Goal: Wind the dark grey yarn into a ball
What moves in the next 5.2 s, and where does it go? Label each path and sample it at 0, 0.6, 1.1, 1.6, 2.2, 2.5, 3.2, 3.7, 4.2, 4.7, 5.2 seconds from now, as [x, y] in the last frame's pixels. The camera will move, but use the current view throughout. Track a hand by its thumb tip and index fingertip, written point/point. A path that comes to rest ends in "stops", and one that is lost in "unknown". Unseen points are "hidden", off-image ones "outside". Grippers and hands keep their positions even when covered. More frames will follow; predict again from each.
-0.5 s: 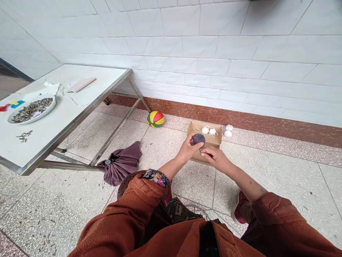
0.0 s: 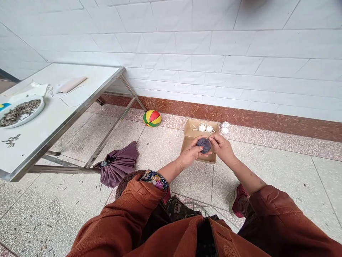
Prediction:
dark grey yarn ball: [204, 146] [196, 141] [202, 146] [199, 141] [208, 149] [198, 139] [202, 139] [208, 151] [199, 140] [206, 143] [202, 141]
left hand: [204, 148]/[208, 138] [197, 140]/[198, 137] [204, 149]/[203, 134] [201, 144]/[201, 136] [207, 156]/[209, 138] [201, 143]/[200, 133] [203, 144]/[201, 129] [208, 158]/[210, 136] [202, 144]/[198, 129] [205, 148]/[206, 131] [205, 148]/[201, 130]
right hand: [209, 138]/[209, 142] [201, 150]/[199, 153] [209, 141]/[208, 143] [203, 147]/[203, 150] [210, 138]/[210, 143] [200, 153]/[200, 157] [204, 147]/[204, 151] [213, 138]/[213, 142] [200, 155]/[201, 159] [209, 142]/[208, 145] [208, 149]/[206, 152]

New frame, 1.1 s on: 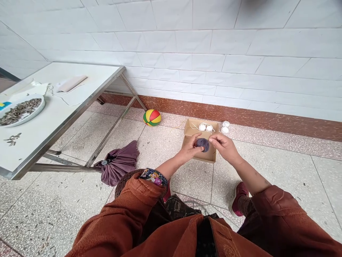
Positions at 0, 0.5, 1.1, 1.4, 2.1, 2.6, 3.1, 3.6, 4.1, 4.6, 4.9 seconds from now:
dark grey yarn ball: [202, 145] [199, 140] [208, 148] [198, 138] [202, 138] [208, 150] [199, 139] [206, 142] [202, 140] [201, 136] [202, 139]
left hand: [205, 148]/[203, 133] [201, 143]/[201, 135] [208, 155]/[209, 137] [201, 142]/[200, 133] [203, 143]/[201, 129] [208, 157]/[210, 135] [202, 143]/[198, 129] [205, 147]/[206, 130] [205, 147]/[201, 129] [202, 140]/[198, 126] [206, 147]/[200, 127]
right hand: [209, 140]/[208, 143] [203, 146]/[203, 149] [210, 137]/[210, 142] [200, 152]/[200, 156] [204, 146]/[205, 150] [214, 137]/[213, 141] [200, 154]/[201, 158] [209, 141]/[208, 144] [208, 148]/[206, 151] [202, 149]/[202, 153] [205, 149]/[203, 152]

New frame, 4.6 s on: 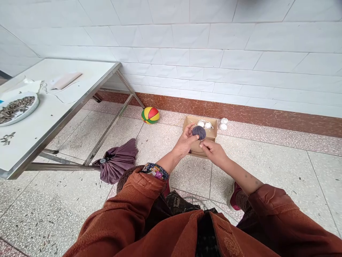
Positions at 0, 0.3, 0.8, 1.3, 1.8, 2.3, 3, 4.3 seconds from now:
dark grey yarn ball: [199, 133] [201, 136] [201, 136] [205, 142] [203, 141] [197, 134] [199, 137] [198, 140]
left hand: [200, 136]/[196, 123] [204, 143]/[198, 124] [202, 140]/[198, 123] [207, 147]/[208, 134] [202, 142]/[207, 134] [199, 137]/[197, 131] [200, 142]/[201, 134] [201, 147]/[200, 133]
right hand: [201, 145]/[201, 149] [203, 145]/[201, 148] [203, 143]/[201, 145] [208, 135]/[207, 138] [207, 136]/[205, 140] [200, 146]/[198, 147] [202, 142]/[202, 146] [206, 139]/[204, 141]

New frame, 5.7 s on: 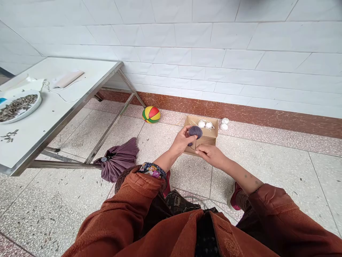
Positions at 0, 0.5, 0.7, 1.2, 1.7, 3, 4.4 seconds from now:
dark grey yarn ball: [195, 133] [207, 144] [198, 133] [206, 144] [197, 132] [201, 138] [197, 135]
left hand: [198, 137]/[195, 128] [206, 152]/[208, 131] [200, 138]/[199, 127] [206, 152]/[207, 131] [200, 137]/[199, 127] [200, 141]/[206, 129] [199, 138]/[198, 131]
right hand: [196, 151]/[197, 155] [210, 133]/[209, 136] [201, 142]/[201, 146] [209, 132]/[208, 135] [199, 146]/[199, 148] [206, 135]/[206, 139] [198, 147]/[199, 151]

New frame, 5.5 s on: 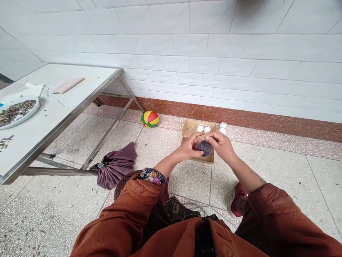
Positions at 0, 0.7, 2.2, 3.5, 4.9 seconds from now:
dark grey yarn ball: [204, 148] [197, 140] [201, 143] [193, 138] [197, 139]
left hand: [204, 153]/[206, 134] [201, 145]/[201, 134] [199, 143]/[204, 135] [196, 141]/[194, 134] [198, 143]/[199, 135]
right hand: [206, 137]/[206, 141] [204, 142]/[204, 145] [204, 141]/[203, 145] [197, 151]/[197, 154] [201, 148]/[200, 152]

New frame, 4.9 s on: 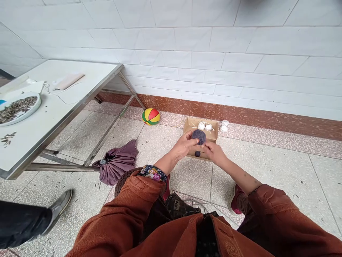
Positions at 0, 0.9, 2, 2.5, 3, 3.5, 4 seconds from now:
dark grey yarn ball: [199, 137] [200, 138] [194, 136] [207, 147] [196, 141] [201, 141] [204, 149]
left hand: [200, 141]/[201, 133] [201, 142]/[203, 135] [198, 139]/[197, 133] [209, 155]/[210, 137] [201, 145]/[199, 138] [202, 145]/[203, 137] [207, 155]/[207, 144]
right hand: [202, 146]/[202, 150] [203, 146]/[202, 149] [199, 153]/[199, 156] [209, 138]/[208, 141] [200, 152]/[200, 155] [204, 145]/[202, 148] [208, 140]/[207, 143]

